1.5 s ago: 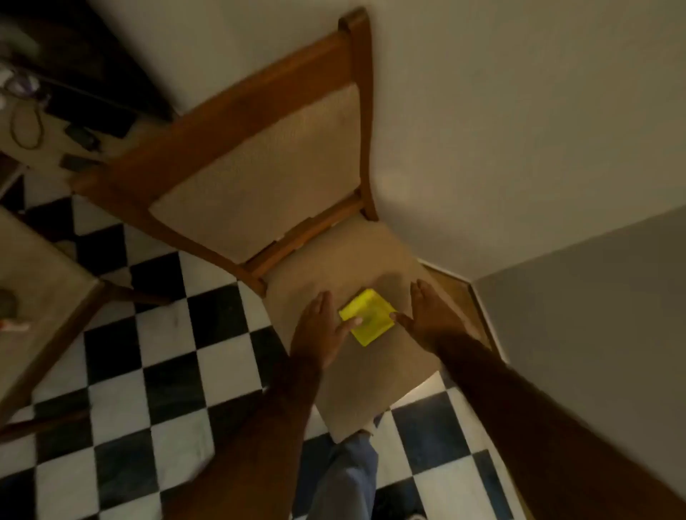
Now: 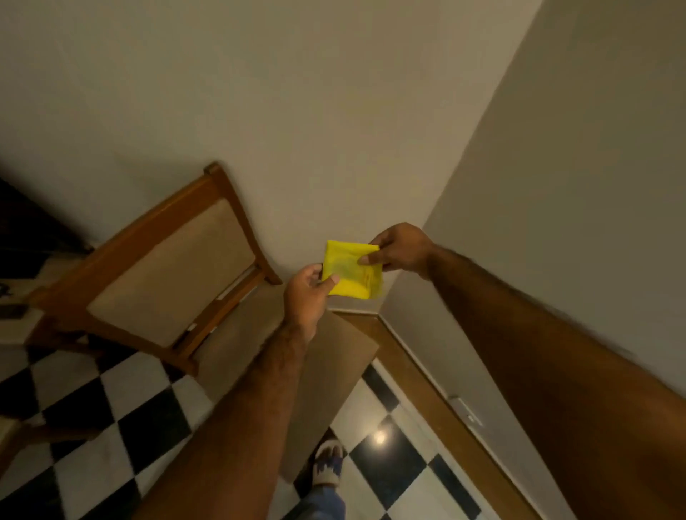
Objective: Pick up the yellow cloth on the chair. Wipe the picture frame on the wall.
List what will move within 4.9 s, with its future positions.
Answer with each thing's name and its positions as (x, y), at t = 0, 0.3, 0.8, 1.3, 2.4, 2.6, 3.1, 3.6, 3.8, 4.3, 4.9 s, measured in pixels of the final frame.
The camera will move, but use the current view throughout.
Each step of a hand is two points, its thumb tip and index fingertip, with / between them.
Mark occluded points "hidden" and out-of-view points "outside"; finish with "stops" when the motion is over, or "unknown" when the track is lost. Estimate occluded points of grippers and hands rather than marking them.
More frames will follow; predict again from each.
folded yellow cloth: (352, 269) (469, 187) outside hidden hidden hidden hidden hidden hidden hidden hidden
left hand: (338, 277)/(331, 269) (439, 196)/(426, 184) outside unknown
right hand: (363, 262)/(368, 255) (492, 180)/(495, 171) unknown

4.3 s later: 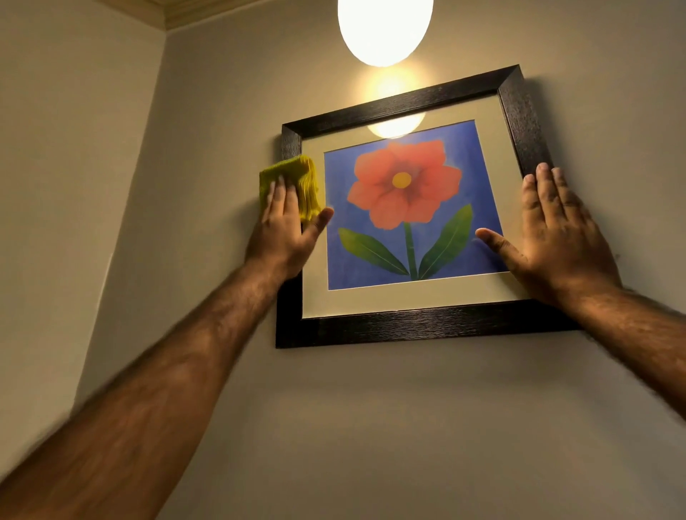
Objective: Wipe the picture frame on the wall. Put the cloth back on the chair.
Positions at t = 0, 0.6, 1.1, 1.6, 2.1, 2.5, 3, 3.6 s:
folded yellow cloth: (289, 190) (289, 271) (289, 271) (264, 271) (107, 373) outside hidden hidden
left hand: (328, 210)/(286, 183) (282, 263)/(284, 251) (283, 260)/(269, 242) (238, 261)/(231, 252) (51, 380)/(59, 366) outside unknown
right hand: (486, 230)/(540, 175) (489, 239)/(546, 185) (490, 240)/(544, 188) (326, 293)/(343, 226) (115, 393)/(140, 387) outside unknown

